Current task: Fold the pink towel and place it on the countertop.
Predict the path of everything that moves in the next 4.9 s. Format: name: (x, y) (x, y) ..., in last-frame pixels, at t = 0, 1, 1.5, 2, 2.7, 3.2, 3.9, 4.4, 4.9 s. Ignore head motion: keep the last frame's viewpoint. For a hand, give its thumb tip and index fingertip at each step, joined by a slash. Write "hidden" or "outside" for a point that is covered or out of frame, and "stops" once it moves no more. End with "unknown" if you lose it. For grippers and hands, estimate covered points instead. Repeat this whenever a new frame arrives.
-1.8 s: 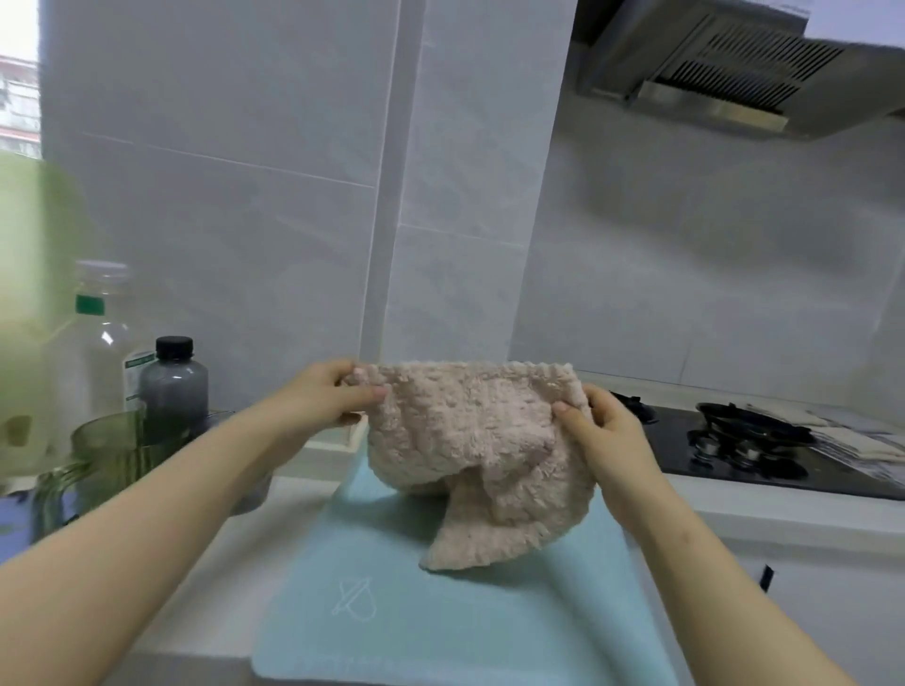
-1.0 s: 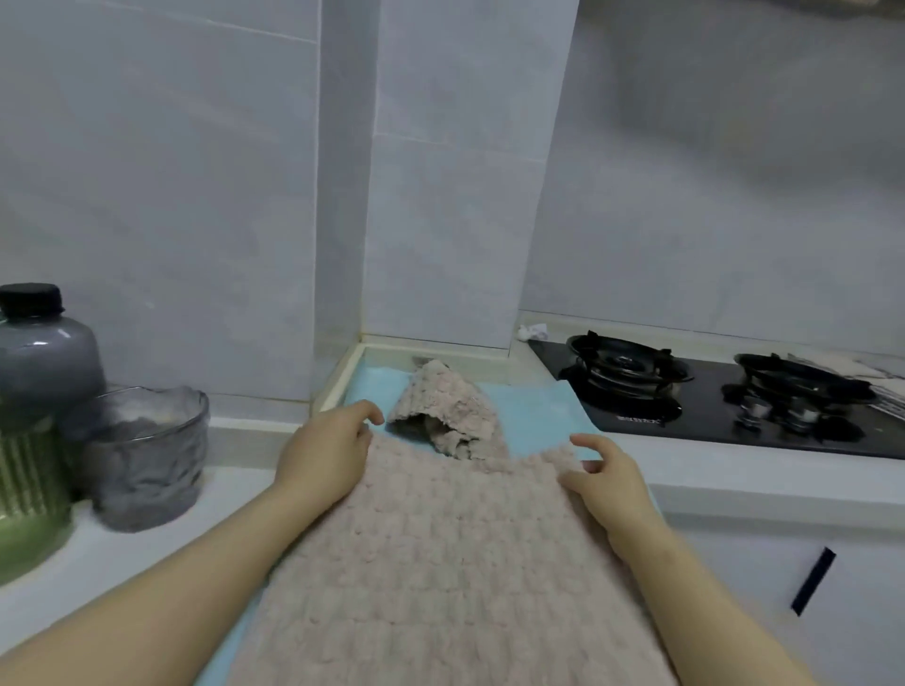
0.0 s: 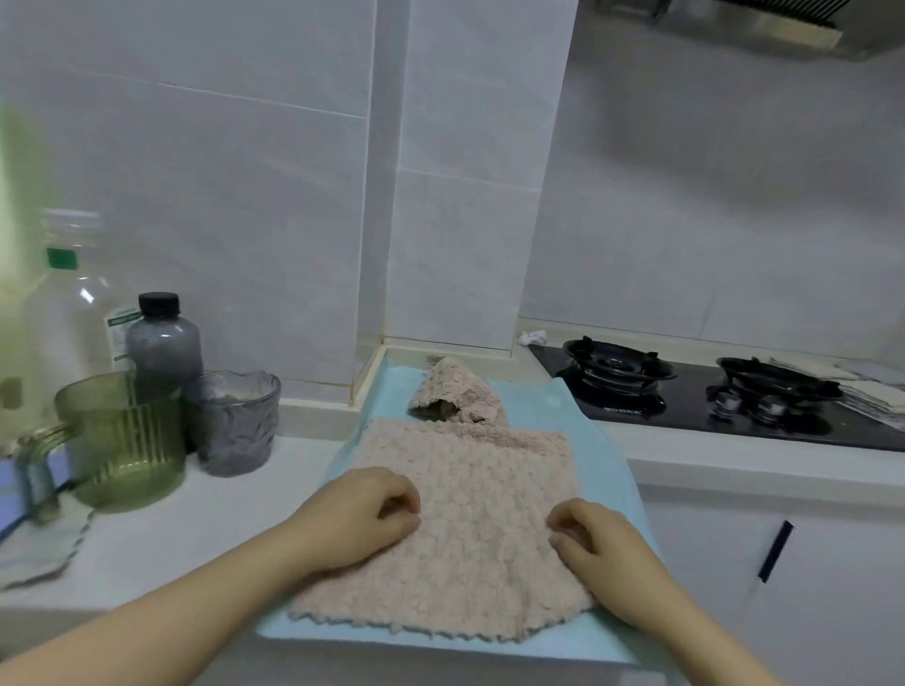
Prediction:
pink textured towel: (464, 516) (469, 516) (472, 510) (471, 535) (478, 585) (478, 530) (469, 526) (471, 522) (472, 515)
left hand: (418, 512)/(420, 507) (355, 575)/(381, 569) (403, 561)/(408, 515) (319, 578)/(372, 580) (323, 565)/(311, 570) (374, 435)/(368, 433) (384, 445)/(391, 446) (384, 439)/(379, 440) (371, 433)/(371, 445)
right hand: (551, 535)/(544, 534) (561, 574)/(557, 571) (606, 574)/(597, 569) (618, 604)/(583, 592) (636, 618)/(654, 646) (601, 496)/(605, 513) (582, 493)/(569, 471) (576, 488)/(573, 484) (573, 465)/(578, 479)

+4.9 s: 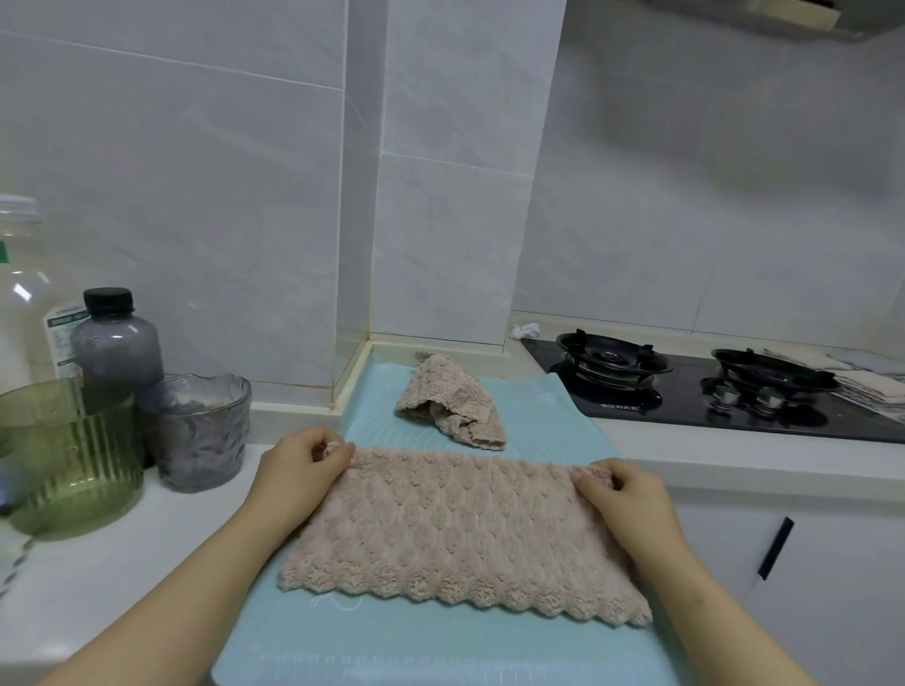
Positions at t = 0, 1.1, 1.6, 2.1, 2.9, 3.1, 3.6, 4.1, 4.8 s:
pink textured towel: (464, 530) (457, 499) (460, 493) (459, 496) (396, 498) (393, 496) (396, 501) (395, 499) (395, 483)
left hand: (352, 442)/(352, 455) (427, 543)/(432, 487) (479, 563)/(486, 508) (418, 522)/(436, 494) (371, 463)/(376, 456) (366, 482)/(370, 467) (372, 481)/(387, 447) (369, 477)/(376, 456) (366, 473)/(322, 450)
right hand: (573, 472)/(579, 487) (539, 499)/(580, 486) (554, 510)/(588, 519) (560, 488)/(568, 491) (443, 441)/(431, 452) (429, 513)/(429, 501) (411, 476)/(415, 444) (423, 476)/(438, 447) (425, 486)/(425, 452)

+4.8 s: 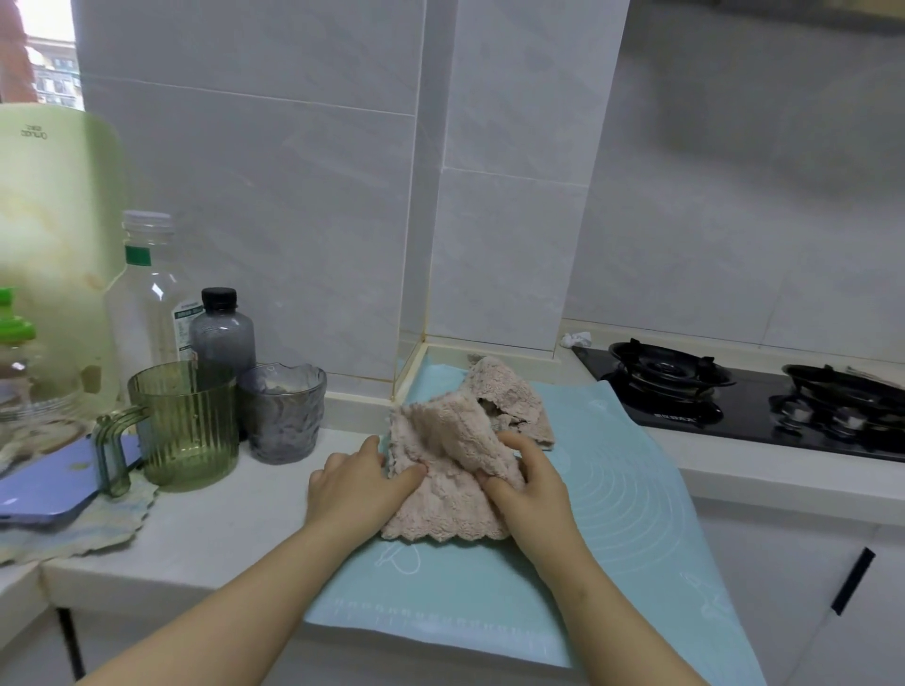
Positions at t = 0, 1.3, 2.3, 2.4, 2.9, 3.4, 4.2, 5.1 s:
pink textured towel: (450, 470) (462, 449) (813, 430) outside outside outside outside outside
left hand: (423, 459)/(384, 437) (442, 471)/(437, 430) (772, 441)/(756, 406) (867, 458)/(848, 421) outside outside outside outside
right hand: (478, 473)/(479, 441) (486, 468)/(487, 445) (846, 461)/(840, 441) outside outside outside outside outside

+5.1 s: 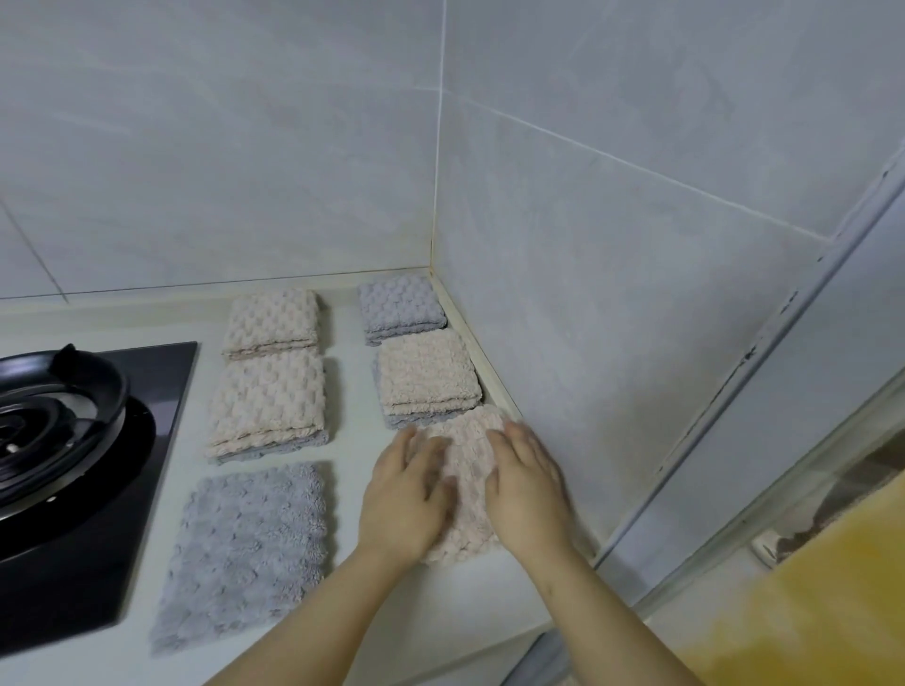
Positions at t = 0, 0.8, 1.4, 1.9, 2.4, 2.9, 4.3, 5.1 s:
pink textured towel: (464, 478) (469, 483) (456, 499) hidden hidden hidden hidden hidden
left hand: (454, 468)/(446, 429) (468, 481)/(462, 441) (254, 525)/(264, 499) unknown
right hand: (498, 464)/(489, 434) (489, 476)/(488, 442) (318, 522)/(299, 501) unknown

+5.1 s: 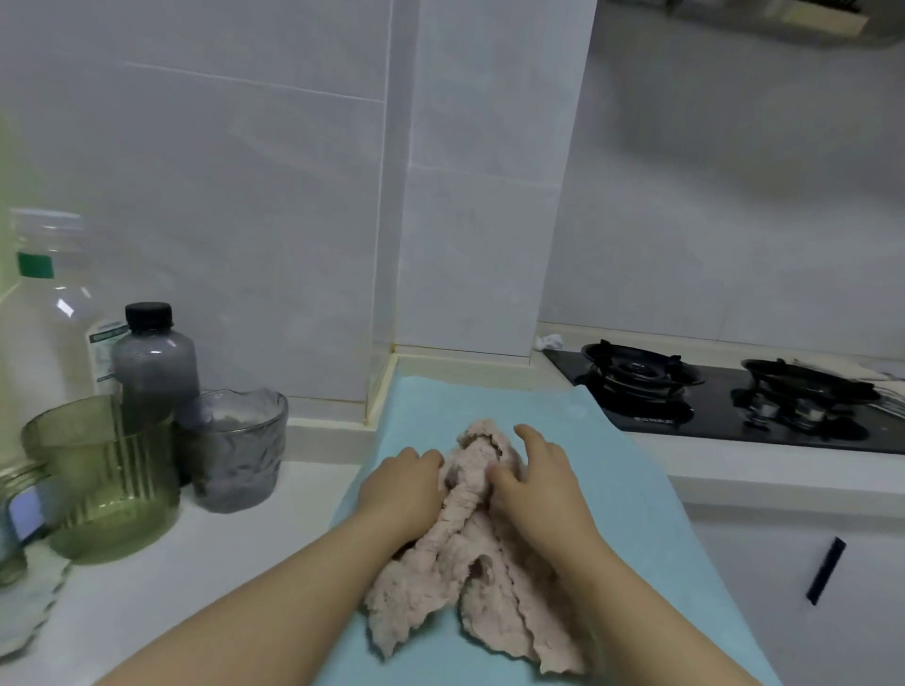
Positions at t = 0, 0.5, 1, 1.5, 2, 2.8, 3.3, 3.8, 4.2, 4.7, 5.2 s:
pink textured towel: (471, 552) (474, 517) (474, 500) (480, 513) (495, 521) (513, 521) (518, 523) (515, 516) (534, 566) (516, 514) (508, 514)
left hand: (441, 478)/(436, 462) (449, 441)/(444, 448) (408, 415)/(427, 412) (441, 455)/(436, 447) (450, 445)/(460, 432) (455, 615)/(456, 538) (380, 558)/(386, 560) (381, 539)/(386, 536) (380, 591)/(378, 581) (411, 422)/(411, 427) (403, 445)/(415, 448)
right hand: (494, 456)/(513, 413) (517, 448)/(504, 434) (559, 422)/(532, 416) (567, 460)/(543, 445) (565, 472)/(559, 456) (678, 588)/(651, 579) (719, 642)/(661, 614) (684, 591)/(668, 604) (764, 634)/(764, 661) (653, 475)/(642, 486) (611, 472)/(602, 478)

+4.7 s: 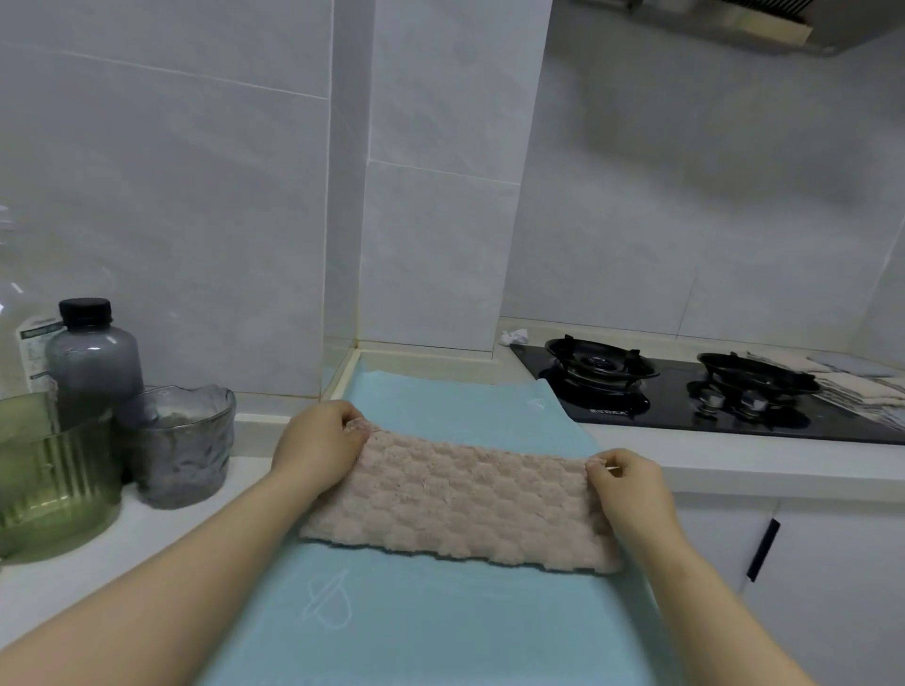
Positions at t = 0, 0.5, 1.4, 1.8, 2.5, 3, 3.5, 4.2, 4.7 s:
pink textured towel: (467, 502) (462, 500) (462, 491) (462, 492) (465, 486) (454, 482) (406, 473) stops
left hand: (363, 415)/(363, 420) (359, 438)/(372, 441) (385, 411)/(388, 413) (363, 424)/(382, 396) (464, 508)/(472, 470) (418, 401)/(422, 392) (386, 446)/(404, 419) (392, 418)/(399, 386) (386, 453)/(390, 436)
right hand: (595, 462)/(584, 473) (560, 461)/(553, 467) (554, 445)/(545, 441) (562, 442)/(568, 426) (551, 475)/(570, 435) (528, 409)/(534, 378) (456, 416)/(453, 411) (422, 430)/(417, 406) (421, 463)/(443, 439)

